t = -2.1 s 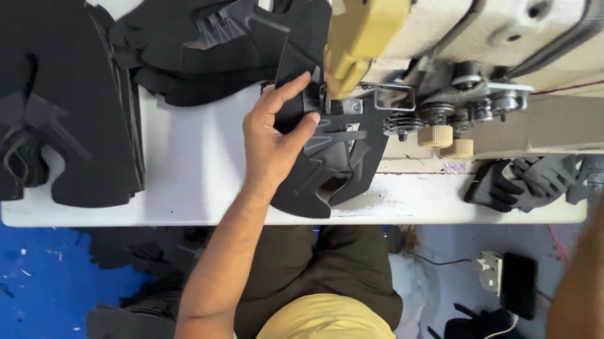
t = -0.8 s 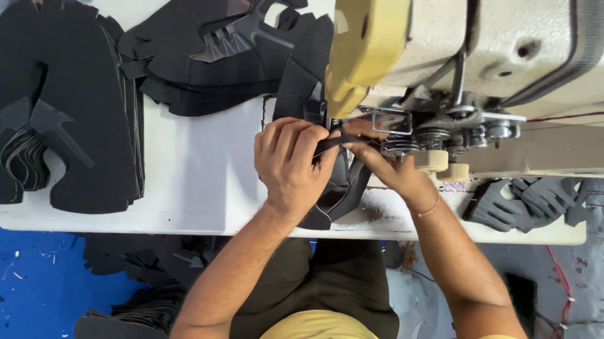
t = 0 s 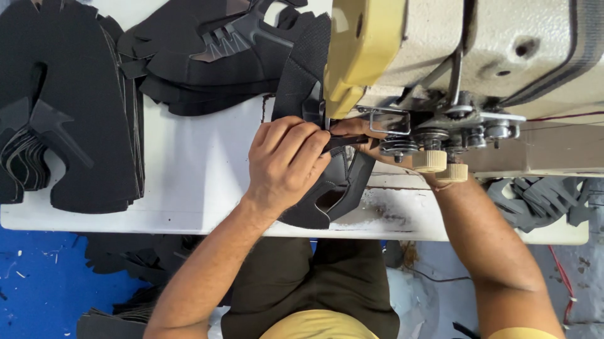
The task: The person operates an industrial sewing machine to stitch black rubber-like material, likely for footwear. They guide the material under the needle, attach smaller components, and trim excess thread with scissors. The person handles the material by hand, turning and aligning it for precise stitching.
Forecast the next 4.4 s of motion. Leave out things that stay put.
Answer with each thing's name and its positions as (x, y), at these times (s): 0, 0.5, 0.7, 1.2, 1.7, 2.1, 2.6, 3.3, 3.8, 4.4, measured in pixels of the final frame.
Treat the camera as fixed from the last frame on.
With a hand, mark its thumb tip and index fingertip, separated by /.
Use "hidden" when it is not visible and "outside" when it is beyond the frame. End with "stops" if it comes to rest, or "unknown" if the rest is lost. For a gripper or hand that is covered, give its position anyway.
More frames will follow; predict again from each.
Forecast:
black shoe upper with stitched grey overlay: (328, 139) (332, 139) (331, 136) (330, 135) (326, 135) (324, 133) (320, 127) (335, 133) (335, 130) (323, 138)
left hand: (324, 145)/(324, 135) (326, 155)/(329, 139) (327, 157)/(332, 137) (326, 156)/(331, 135) (323, 156)/(331, 134) (323, 153)/(331, 134) (321, 154)/(327, 132) (356, 146)/(321, 118) (345, 139)/(317, 106) (314, 139)/(305, 96)
right hand: (371, 130)/(347, 122) (400, 132)/(367, 129) (383, 146)/(366, 132) (352, 149)/(349, 133) (365, 143)/(350, 131) (381, 126)/(363, 109) (355, 167)/(337, 131) (375, 155)/(359, 121) (372, 157)/(360, 120) (341, 180)/(341, 135)

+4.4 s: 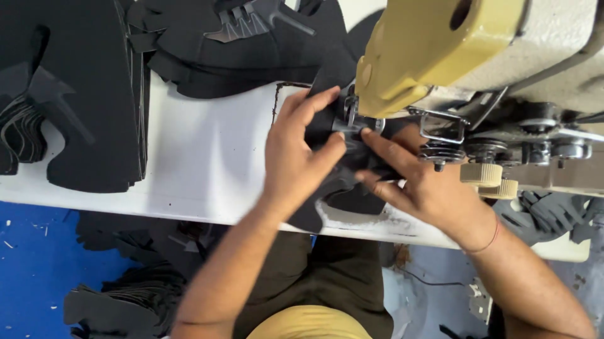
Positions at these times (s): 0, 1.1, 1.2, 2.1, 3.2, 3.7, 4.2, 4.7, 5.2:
black shoe upper with stitched grey overlay: (347, 134) (326, 132) (326, 130) (358, 131) (340, 118) (331, 113) stops
left hand: (338, 134)/(333, 88) (333, 101)/(364, 89) (334, 99)/(366, 86) (359, 130)/(361, 76) (342, 124)/(330, 82) (348, 137)/(343, 130) (357, 129)/(342, 129) (345, 132)/(343, 130) (342, 138)/(347, 133)
right hand: (362, 180)/(368, 133) (316, 188)/(343, 122) (320, 187)/(343, 122) (576, 202)/(599, 189) unknown

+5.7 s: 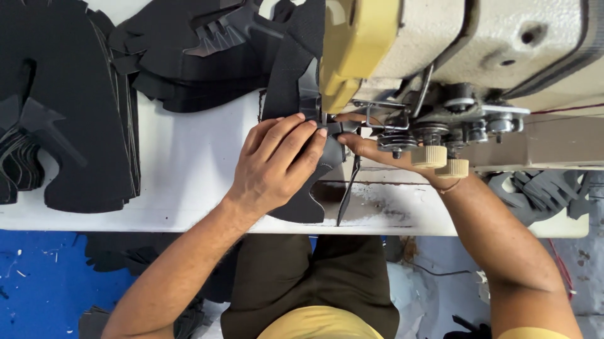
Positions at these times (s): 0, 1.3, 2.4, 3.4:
black shoe upper with stitched grey overlay: (307, 111) (299, 113) (324, 118) (306, 139)
left hand: (316, 147)/(322, 134) (312, 151)/(321, 133) (349, 130)/(312, 109) (317, 131)/(332, 88)
right hand: (349, 144)/(343, 120) (362, 150)/(345, 132) (381, 129)/(366, 89) (342, 179)/(343, 127)

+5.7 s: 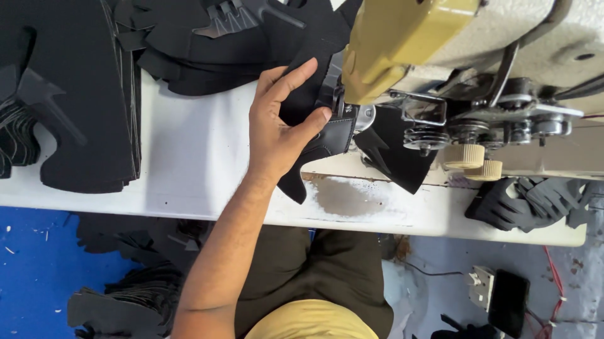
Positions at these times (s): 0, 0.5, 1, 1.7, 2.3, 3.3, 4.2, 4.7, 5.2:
black shoe upper with stitched grey overlay: (330, 111) (326, 106) (309, 116) (310, 89) (301, 81) (273, 68) (254, 53) (243, 61) (242, 55)
small black thread snips: hidden hidden hidden (402, 195) (410, 183) (374, 192) (373, 187) (273, 123) (265, 133)
left hand: (328, 115)/(314, 67) (325, 106)/(302, 54) (311, 110)/(322, 75) (316, 121)/(299, 91) (310, 98)/(295, 71) (270, 116)/(274, 106) (259, 92)/(256, 33) (238, 109)/(256, 36) (239, 104)/(258, 35)

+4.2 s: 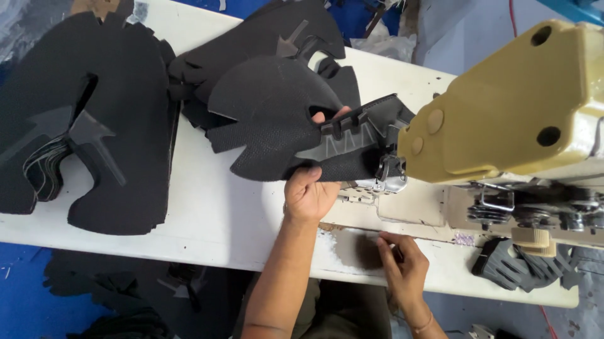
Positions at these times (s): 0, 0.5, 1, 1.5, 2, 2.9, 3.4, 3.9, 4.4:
black shoe upper with stitched grey overlay: (307, 127) (304, 140) (304, 135) (305, 132) (324, 134) (347, 170) stops
grey pronged overlay piece: hidden hidden hidden hidden hidden (501, 258) (498, 267) (414, 257) (374, 244)
small black thread snips: (397, 253) (344, 208) (336, 217) (334, 215) hidden hidden hidden (468, 271) (406, 252)
left hand: (318, 169)/(321, 118) (308, 189)/(330, 126) (308, 184)/(331, 125) (307, 181)/(330, 128) (306, 183)/(328, 113) (265, 221)/(280, 200) (331, 266)/(335, 264) (401, 269)/(395, 270) (141, 164)/(138, 161)
right hand: (382, 242)/(384, 236) (316, 196)/(345, 145) (305, 212)/(347, 148) (304, 211)/(331, 149) (372, 256)/(376, 240) (442, 283)/(448, 273) (507, 269)/(518, 265) (437, 274)/(432, 267) (385, 254)/(384, 244)

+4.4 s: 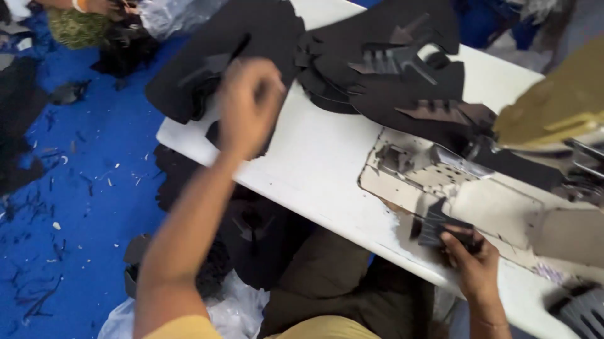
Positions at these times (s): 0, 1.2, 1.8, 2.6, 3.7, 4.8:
black shoe upper: (231, 61) (234, 79) (345, 228) (352, 213) (357, 213) (363, 215)
grey pronged overlay piece: (436, 228) (443, 222) (498, 262) (342, 219) (346, 227) (351, 233)
small black thread snips: (469, 242) (475, 242) (520, 294) (378, 236) (388, 249) (392, 256)
left hand: (276, 86)/(276, 81) (220, 69)/(223, 24) (313, 232)/(319, 218) (337, 240)/(338, 225) (341, 244)/(341, 230) (345, 249)/(345, 232)
right hand: (446, 238)/(447, 230) (452, 232)/(455, 225) (503, 278)/(509, 275) (353, 233)/(354, 227) (367, 245)/(368, 247) (370, 254)/(374, 255)

